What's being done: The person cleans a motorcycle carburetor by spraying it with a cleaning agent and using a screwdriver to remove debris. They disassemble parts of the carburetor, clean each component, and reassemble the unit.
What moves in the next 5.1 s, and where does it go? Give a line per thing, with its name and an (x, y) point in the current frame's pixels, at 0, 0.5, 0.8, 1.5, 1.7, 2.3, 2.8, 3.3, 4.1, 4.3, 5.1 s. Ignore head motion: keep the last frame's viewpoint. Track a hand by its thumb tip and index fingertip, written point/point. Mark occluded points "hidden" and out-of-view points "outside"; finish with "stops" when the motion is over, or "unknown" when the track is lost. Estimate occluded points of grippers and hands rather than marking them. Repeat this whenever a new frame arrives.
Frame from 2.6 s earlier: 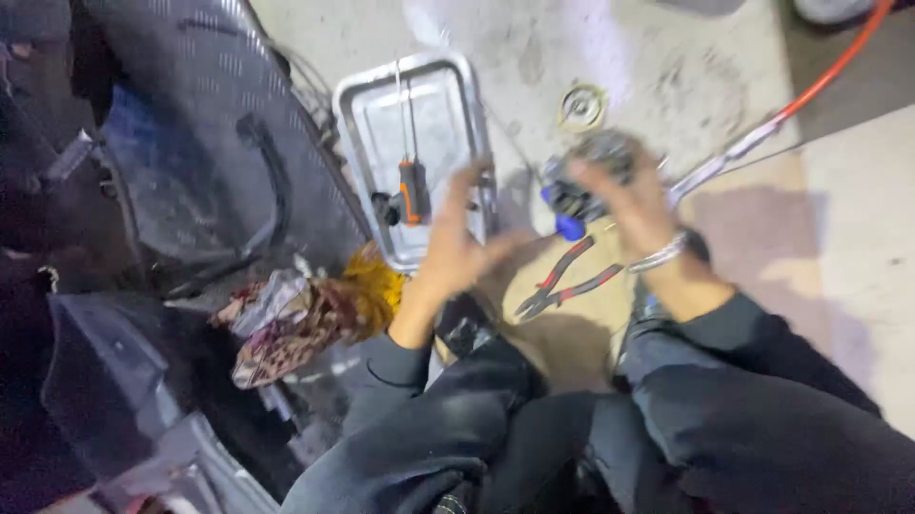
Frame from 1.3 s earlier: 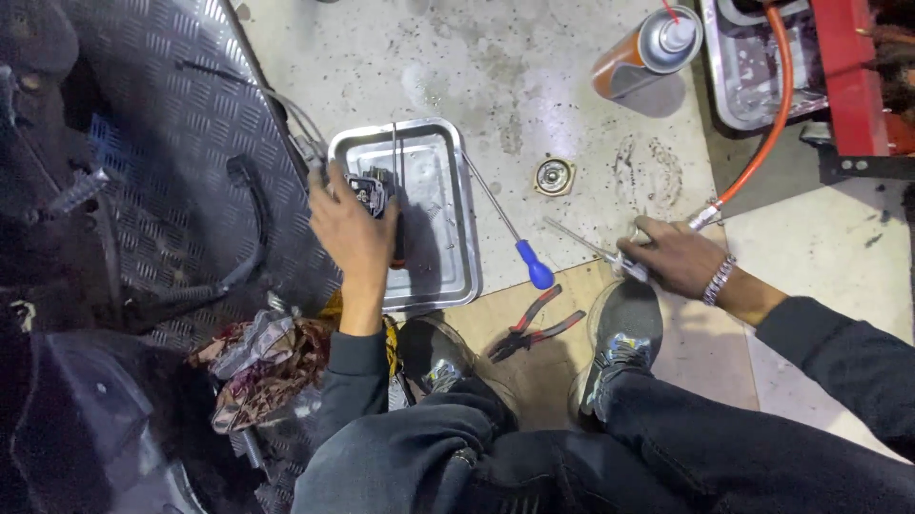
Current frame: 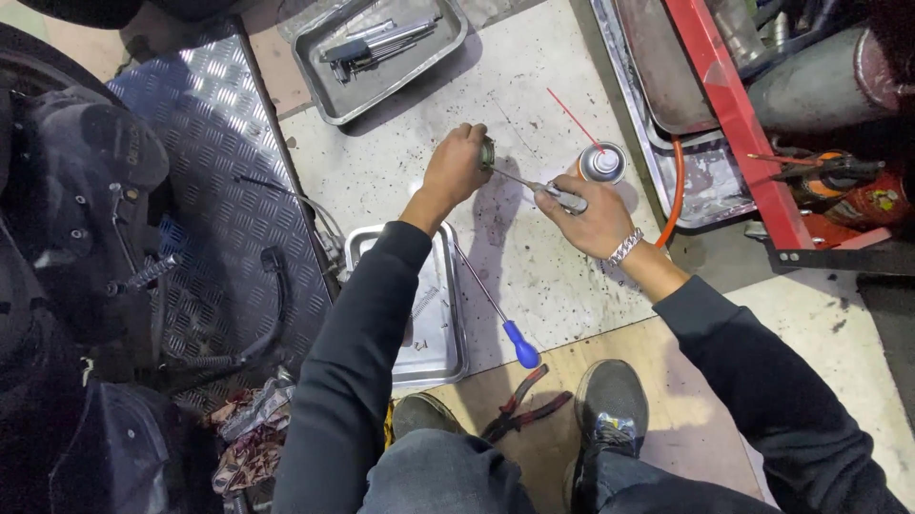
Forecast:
metal carburetor body: hidden hidden (362, 280) (362, 280) (362, 280) (362, 280) (362, 280) (352, 283) (418, 266) (425, 259) (384, 282)
round brass carburetor cap: (486, 154) (500, 153) (478, 152) (483, 163) (474, 163) (447, 183) (312, 268) (307, 293) (375, 275) stops
air blow gun with orange hose: (563, 198) (563, 194) (572, 207) (564, 229) (567, 236) (548, 259) (536, 289) stops
black diaphragm slide with needle: (363, 330) (363, 330) (363, 330) (363, 330) (363, 330) (363, 330) (363, 330) (363, 330) (362, 316) (361, 313) (375, 311)
left hand: (485, 174)/(482, 131) (496, 175)/(500, 131) (497, 172)/(477, 124) (501, 176)/(472, 141) (469, 142)/(478, 153) (428, 169)/(457, 173) (279, 267)/(303, 265) (272, 295)/(291, 285) (379, 289)/(354, 267) (365, 313)/(354, 296) (374, 309)/(386, 301)
right hand: (540, 191)/(550, 194) (537, 183)/(550, 186) (544, 204)/(552, 189) (539, 227)/(550, 215) (542, 236)/(553, 222) (528, 266)/(545, 247) (417, 299)/(425, 242) (362, 303)/(340, 256) (438, 251)/(423, 259) (439, 251)/(434, 259) (400, 287)/(403, 259)

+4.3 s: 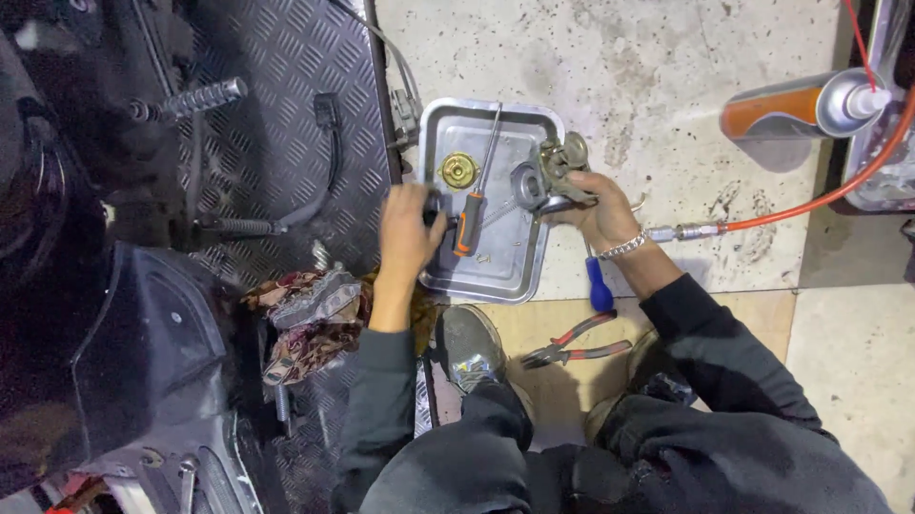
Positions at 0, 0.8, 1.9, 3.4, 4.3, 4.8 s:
metal carburetor body: (550, 176) (522, 203) (607, 215) stops
orange spray can with red straw: (798, 110) (798, 110) (812, 117) (811, 245) (825, 248) (867, 248)
black diaphragm slide with needle: (436, 214) (492, 234) (732, 200) (801, 89) (802, 95) (803, 97)
left hand: (441, 216)/(432, 193) (495, 233)/(507, 224) (721, 199)/(716, 203) (786, 124)/(771, 69) (777, 127)/(782, 73) (776, 129)/(780, 75)
right hand: (571, 170)/(552, 175) (538, 214)/(538, 174) (830, 135)/outside (853, 256)/outside (849, 259)/outside (889, 252)/outside

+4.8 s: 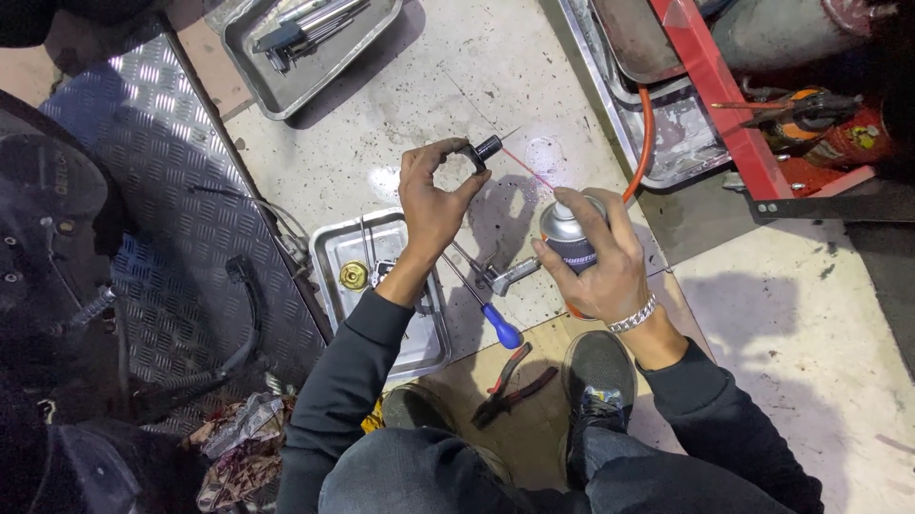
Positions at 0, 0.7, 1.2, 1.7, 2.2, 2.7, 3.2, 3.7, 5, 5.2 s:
air blow gun with orange hose: (509, 276) (509, 276) (509, 276) (509, 276) (509, 276) (490, 254) (501, 223) (498, 220) (497, 240) (497, 242)
orange spray can with red straw: (573, 233) (571, 237) (579, 230) (579, 175) (564, 166) stops
black diaphragm slide with needle: (482, 151) (481, 154) (479, 155) (463, 153) (431, 164) (395, 159) (411, 133) (412, 131) (397, 147) (398, 147)
left hand: (489, 174)/(463, 144) (491, 160)/(474, 155) (478, 158)/(470, 157) (474, 171)/(448, 147) (445, 181)/(418, 154) (397, 168)/(384, 158) (429, 150)/(402, 124) (424, 151)/(395, 122) (380, 140)/(389, 157) (384, 141)/(392, 157)
right hand: (539, 238)/(559, 188) (539, 247)/(556, 197) (547, 236)/(567, 189) (538, 183)/(597, 116) (510, 262)/(529, 256) (511, 268)/(482, 235) (469, 231)/(492, 211) (464, 222)/(487, 211) (465, 243)/(484, 226) (463, 246)/(480, 230)

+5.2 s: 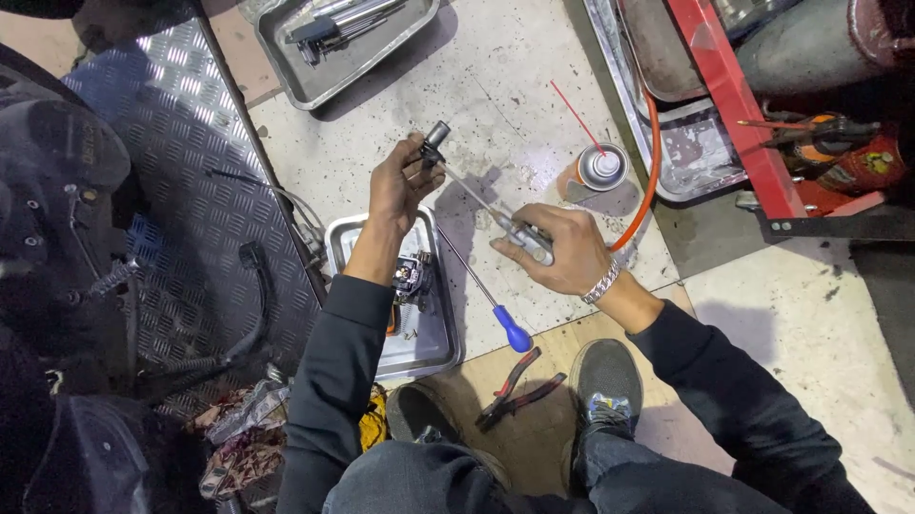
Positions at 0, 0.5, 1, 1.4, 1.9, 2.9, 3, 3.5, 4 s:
air blow gun with orange hose: (526, 238) (530, 232) (517, 241) (513, 236) (510, 242) (511, 247) (513, 242) (539, 210) (548, 216)
black diaphragm slide with needle: (432, 141) (427, 151) (431, 152) (433, 155) (429, 158) (437, 158) (437, 159) (490, 213) (496, 221)
left hand: (419, 134)/(423, 152) (444, 163)/(418, 138) (434, 172)/(423, 136) (430, 172)/(425, 143) (428, 175)/(422, 146) (434, 172)/(429, 143) (434, 172)/(430, 144) (502, 232)/(481, 181) (468, 209)/(472, 202)
right hand: (494, 240)/(510, 226) (501, 239)/(517, 215) (489, 246)/(506, 230) (485, 240)/(506, 227) (482, 244)/(504, 233) (482, 246)/(504, 233) (485, 244)/(505, 229) (515, 213)/(527, 193) (526, 209)/(534, 192)

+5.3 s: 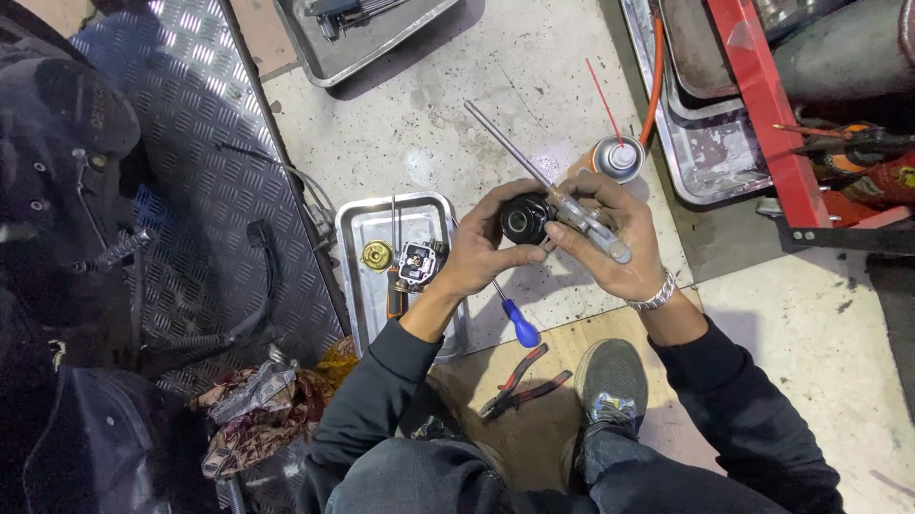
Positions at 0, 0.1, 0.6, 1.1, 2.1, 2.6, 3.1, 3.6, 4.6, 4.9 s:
air blow gun with orange hose: (586, 224) (584, 230) (605, 274) (615, 291) (553, 250) (541, 264) (547, 258) (544, 233) (523, 278) (523, 278)
black diaphragm slide with needle: (525, 220) (521, 222) (473, 212) (455, 205) (439, 158) (446, 161) (434, 167) (434, 170) (491, 240) (462, 258)
left hand: (551, 257)/(537, 183) (554, 259)/(536, 183) (526, 241)/(501, 186) (494, 211)/(484, 183) (458, 159)/(448, 146) (460, 166)/(451, 153) (459, 171)/(445, 155) (475, 179)/(455, 155) (521, 294)/(492, 208) (470, 293)/(436, 225)
right hand: (548, 225)/(561, 191) (544, 230)/(554, 197) (567, 265)/(570, 247) (583, 285)/(587, 270) (534, 257)/(539, 237) (518, 269)/(526, 250) (527, 266)/(532, 249) (536, 247)/(542, 216) (502, 243)/(510, 246) (479, 253)/(481, 257)

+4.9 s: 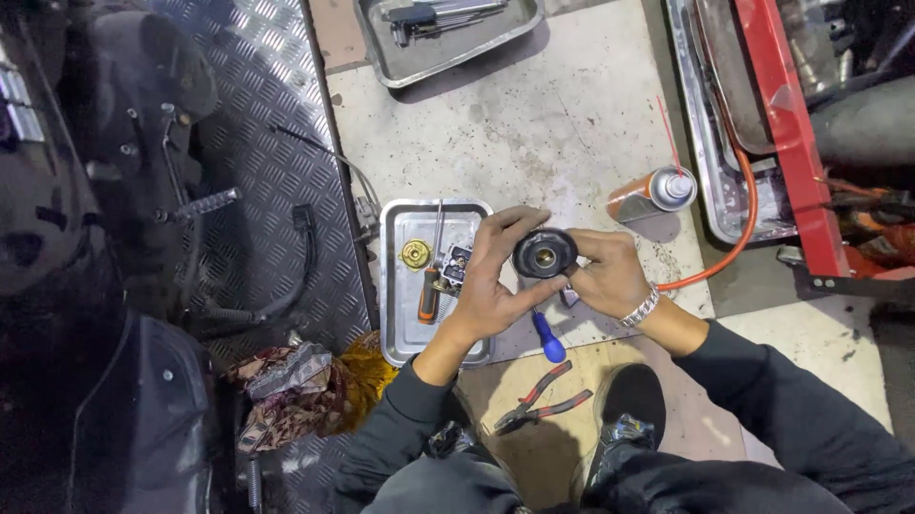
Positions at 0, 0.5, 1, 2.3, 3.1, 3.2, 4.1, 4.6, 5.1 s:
metal carburetor body: (456, 267) (456, 267) (456, 267) (459, 267) (463, 268) (469, 269) (484, 263) (484, 268) (478, 278)
black diaphragm slide with needle: (545, 254) (465, 287) (408, 301) (361, 292) (355, 295) (355, 296) (378, 291) (382, 287) (402, 294)
left hand: (566, 283)/(542, 216) (449, 312)/(432, 274) (404, 314)/(376, 288) (358, 300)/(347, 291) (346, 305)/(342, 291) (348, 305)/(344, 291) (379, 306)/(358, 290) (383, 301)/(361, 283) (409, 310)/(381, 287)
right hand: (549, 255)/(550, 258) (501, 278)/(490, 271) (416, 297)/(424, 295) (432, 285)/(445, 243) (447, 243)/(432, 253) (465, 250)/(443, 254) (480, 250)/(457, 253) (481, 251)/(454, 257) (483, 263)/(456, 268)

